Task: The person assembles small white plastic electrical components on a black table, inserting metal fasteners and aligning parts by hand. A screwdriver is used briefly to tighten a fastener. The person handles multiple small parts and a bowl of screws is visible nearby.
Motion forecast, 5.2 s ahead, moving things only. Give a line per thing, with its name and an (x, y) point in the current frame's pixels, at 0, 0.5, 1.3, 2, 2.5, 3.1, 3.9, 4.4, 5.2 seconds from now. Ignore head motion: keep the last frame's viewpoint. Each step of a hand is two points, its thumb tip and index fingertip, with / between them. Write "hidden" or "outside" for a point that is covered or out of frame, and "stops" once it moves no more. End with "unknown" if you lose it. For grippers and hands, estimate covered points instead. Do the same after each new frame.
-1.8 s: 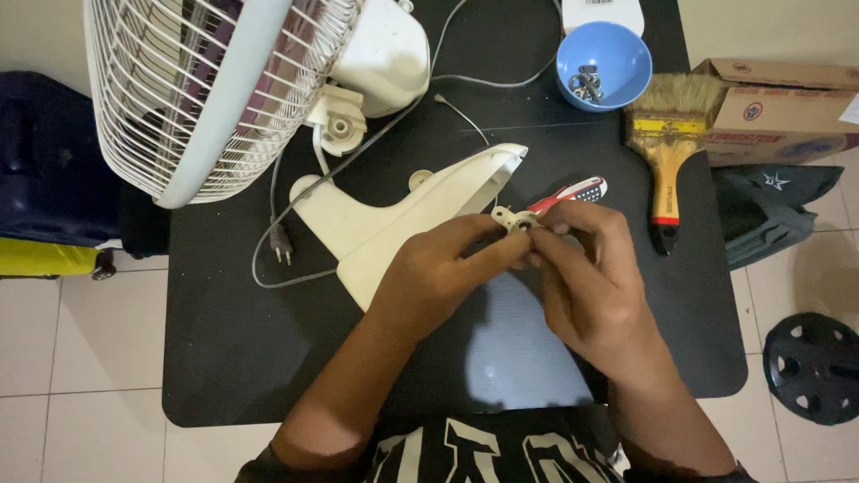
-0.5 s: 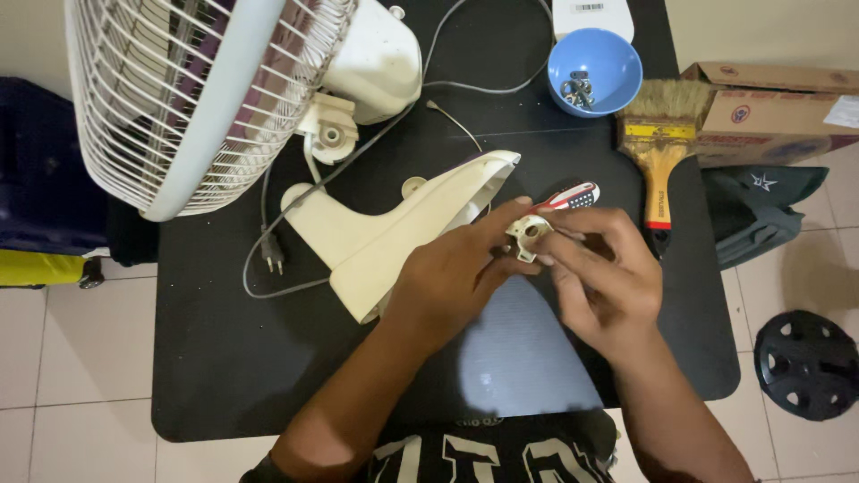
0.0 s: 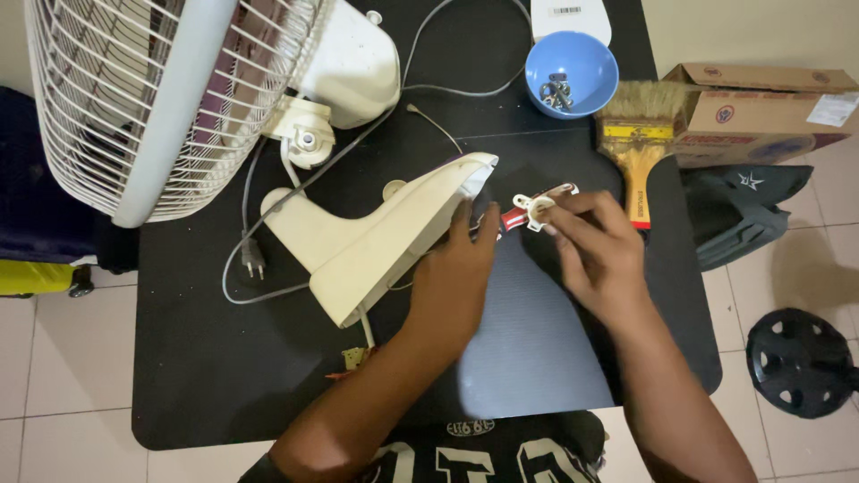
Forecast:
white plastic switch housing with tabs: (536, 209) (519, 218) (520, 219) (528, 218) (528, 218) (529, 215) (546, 208) stops
white plastic switch spindle with pull cord: (487, 240) (484, 242) (493, 252) (495, 265) (501, 260) (492, 259) (522, 256) (529, 271) (524, 263)
left hand: (470, 258)/(488, 208) (483, 253)/(473, 225) (476, 251)/(493, 227) (491, 262)/(504, 245) (500, 279)/(505, 250) (487, 270)/(496, 237) (517, 265)/(533, 237) (531, 280)/(530, 242) (514, 263)/(517, 248)
right hand: (559, 230)/(544, 209) (535, 234)/(525, 215) (535, 233)/(526, 215) (540, 233)/(533, 216) (543, 232)/(534, 214) (542, 230)/(536, 211) (558, 223)/(555, 205) stops

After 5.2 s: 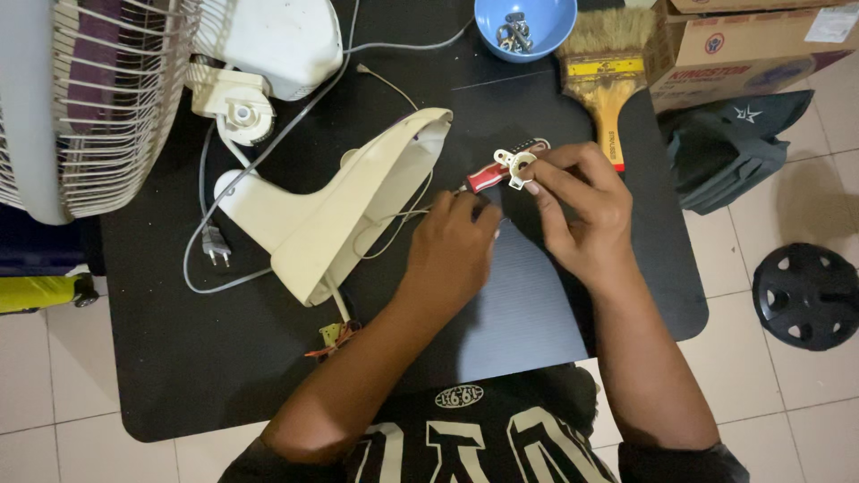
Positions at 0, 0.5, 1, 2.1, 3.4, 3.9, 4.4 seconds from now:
white plastic switch housing with tabs: (518, 166) (517, 169) (520, 170) (518, 171) (488, 191) (466, 217) (465, 227)
white plastic switch spindle with pull cord: (499, 233) (495, 228) (459, 214) (467, 235) (453, 218) (455, 212) (456, 224)
small metal torsion spring: hidden hidden (480, 206) (492, 232) (463, 262) stops
left hand: (491, 233)/(492, 216) (490, 224)/(490, 205) (469, 221)/(470, 199) (495, 275)/(478, 214) (457, 213)/(460, 205) (438, 230)/(456, 208) (447, 225)/(454, 220)
right hand: (535, 183)/(526, 165) (532, 182)/(525, 165) (538, 188)/(532, 166) (540, 186)/(531, 167) (513, 202)/(501, 183) (492, 233)/(473, 213) (485, 239)/(471, 221)

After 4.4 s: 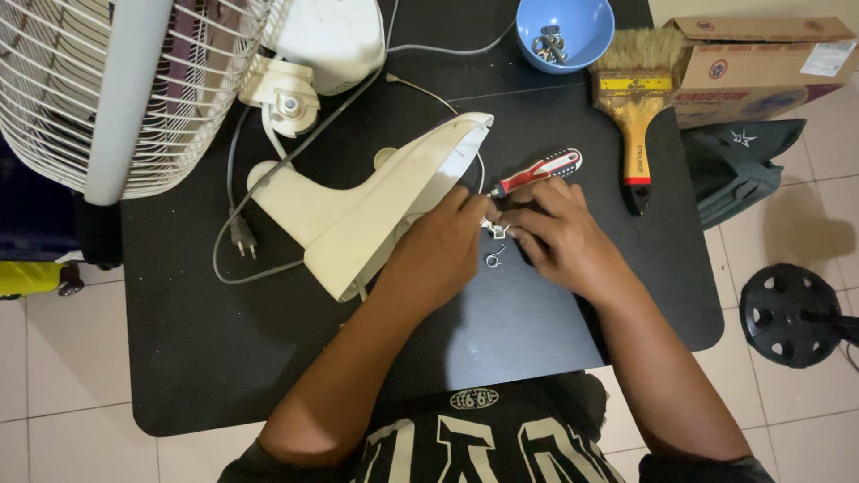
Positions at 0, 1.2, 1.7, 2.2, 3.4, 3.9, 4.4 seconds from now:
white plastic switch spindle with pull cord: (486, 223) (492, 209) (494, 198) (479, 189) (491, 210) (485, 213) (487, 206)
small metal torsion spring: (494, 259) (496, 269) (530, 184) (474, 188) (483, 210) (480, 218) hidden
left hand: (478, 223)/(484, 219) (492, 217)/(492, 183) (492, 212)/(494, 182) (465, 199)/(457, 168) (473, 220)/(477, 182) (487, 237)/(448, 192) (460, 209)/(469, 182)
right hand: (512, 239)/(501, 221) (502, 287)/(498, 265) (536, 195)/(535, 171) (485, 202)/(480, 169) (494, 223)/(493, 195) (502, 222)/(489, 203) (507, 203)/(493, 186)

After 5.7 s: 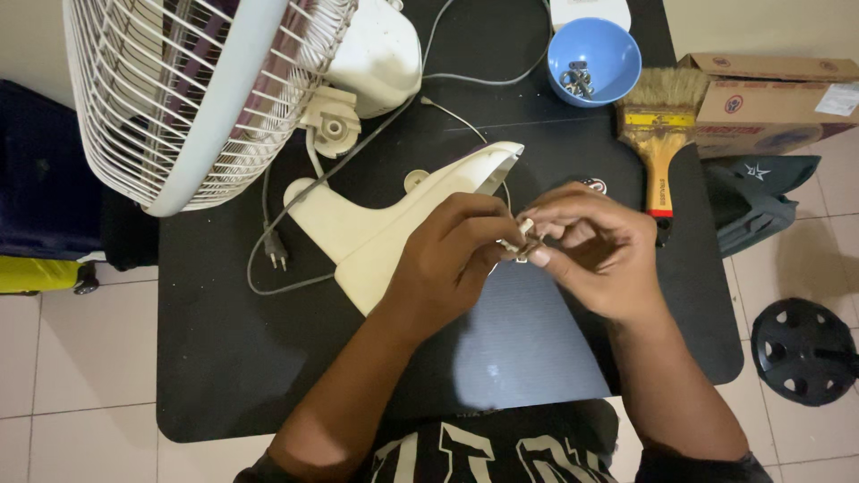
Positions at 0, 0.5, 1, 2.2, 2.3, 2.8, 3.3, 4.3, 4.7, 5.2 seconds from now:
white plastic switch housing with tabs: (521, 258) (521, 258) (521, 258) (521, 258) (521, 258) (521, 258) (535, 247) (559, 231) (556, 230) (564, 231)
white plastic switch spindle with pull cord: (521, 236) (523, 246) (528, 251) (541, 247) (550, 243) (564, 247) (548, 245) (564, 231) (562, 231) (586, 243)
small metal torsion spring: (528, 247) (525, 252) (530, 248) (537, 238) (545, 231) (555, 234) (539, 235) hidden hidden (577, 234)
left hand: (510, 245)/(515, 229) (515, 246)/(527, 228) (527, 263)/(539, 235) (542, 250)/(528, 213) (518, 226)/(526, 205) (500, 255)/(509, 226) (500, 251)/(510, 230) (524, 245)/(545, 229) stops
right hand: (533, 252)/(536, 217) (549, 254)/(544, 225) (567, 241)/(564, 214) (555, 246)/(547, 236) (565, 240)/(559, 228) (577, 243)/(571, 240) (562, 242)/(555, 239) (578, 229)/(573, 219) (577, 228)/(573, 217) (597, 242)/(599, 236)

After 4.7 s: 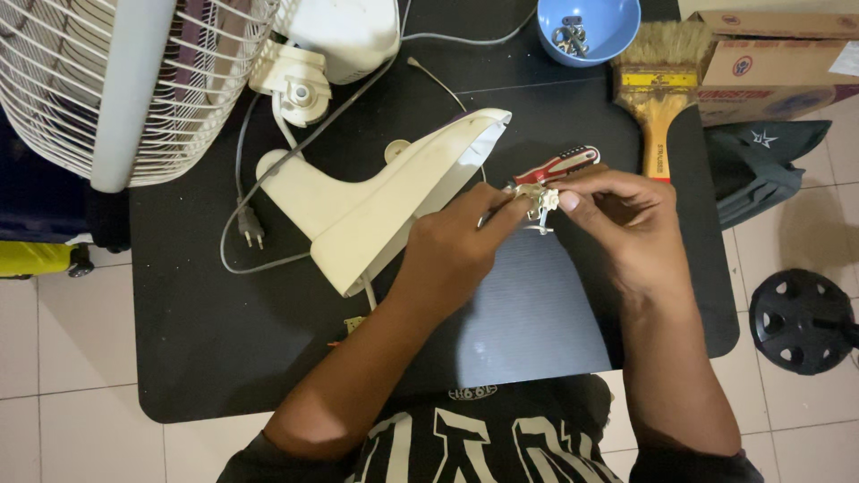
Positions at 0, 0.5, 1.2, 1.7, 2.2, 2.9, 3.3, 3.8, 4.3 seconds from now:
white plastic switch housing with tabs: (529, 200) (535, 200) (522, 199) (511, 191) (510, 191) (503, 192) (515, 205) (518, 202) (515, 190)
white plastic switch spindle with pull cord: (548, 203) (570, 215) (539, 205) (526, 196) (527, 192) (519, 192) (530, 200) (540, 200) (531, 199)
left hand: (511, 216)/(526, 198) (507, 220)/(527, 199) (506, 208)/(511, 175) (502, 205)/(505, 166) (503, 204)/(505, 165) (499, 204)/(503, 164) (494, 209)/(507, 187) (513, 216)/(516, 183) (533, 238)/(515, 203)
right hand: (563, 199)/(559, 188) (583, 214)/(584, 208) (549, 207)/(551, 186) (540, 196)/(540, 178) (537, 187)/(535, 172) (535, 182)/(543, 164) (540, 186)/(528, 178) (553, 189)/(541, 182) (546, 193)/(542, 180)

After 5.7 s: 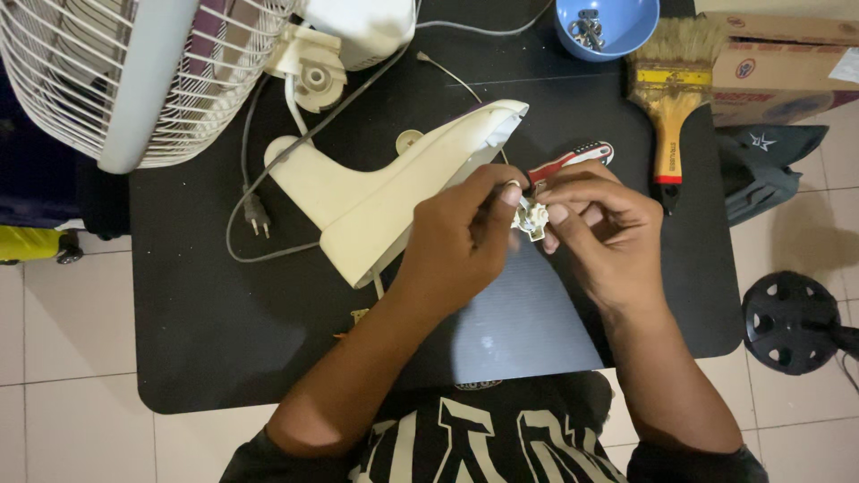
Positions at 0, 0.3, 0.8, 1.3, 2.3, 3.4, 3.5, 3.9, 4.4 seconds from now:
white plastic switch housing with tabs: (530, 223) (530, 230) (543, 239) (535, 215) (531, 208) (529, 204) (529, 204) (533, 208) (533, 212)
white plastic switch spindle with pull cord: (534, 215) (531, 221) (526, 218) (515, 205) (512, 202) (510, 206) stops
left hand: (516, 193)/(522, 189) (521, 201)/(523, 195) (552, 230)/(538, 230) (535, 212)/(527, 215) (531, 207)/(531, 201) (530, 217)/(524, 206) (531, 219)/(525, 210) (532, 224)/(526, 211) (529, 219)/(526, 200)
right hand: (549, 206)/(543, 198) (547, 211)/(544, 202) (550, 224)/(547, 215) (561, 222)/(554, 177) (555, 221)/(556, 170) (530, 243)/(536, 223) (526, 243)/(536, 222) (529, 247)/(537, 227) (539, 251)/(563, 220)

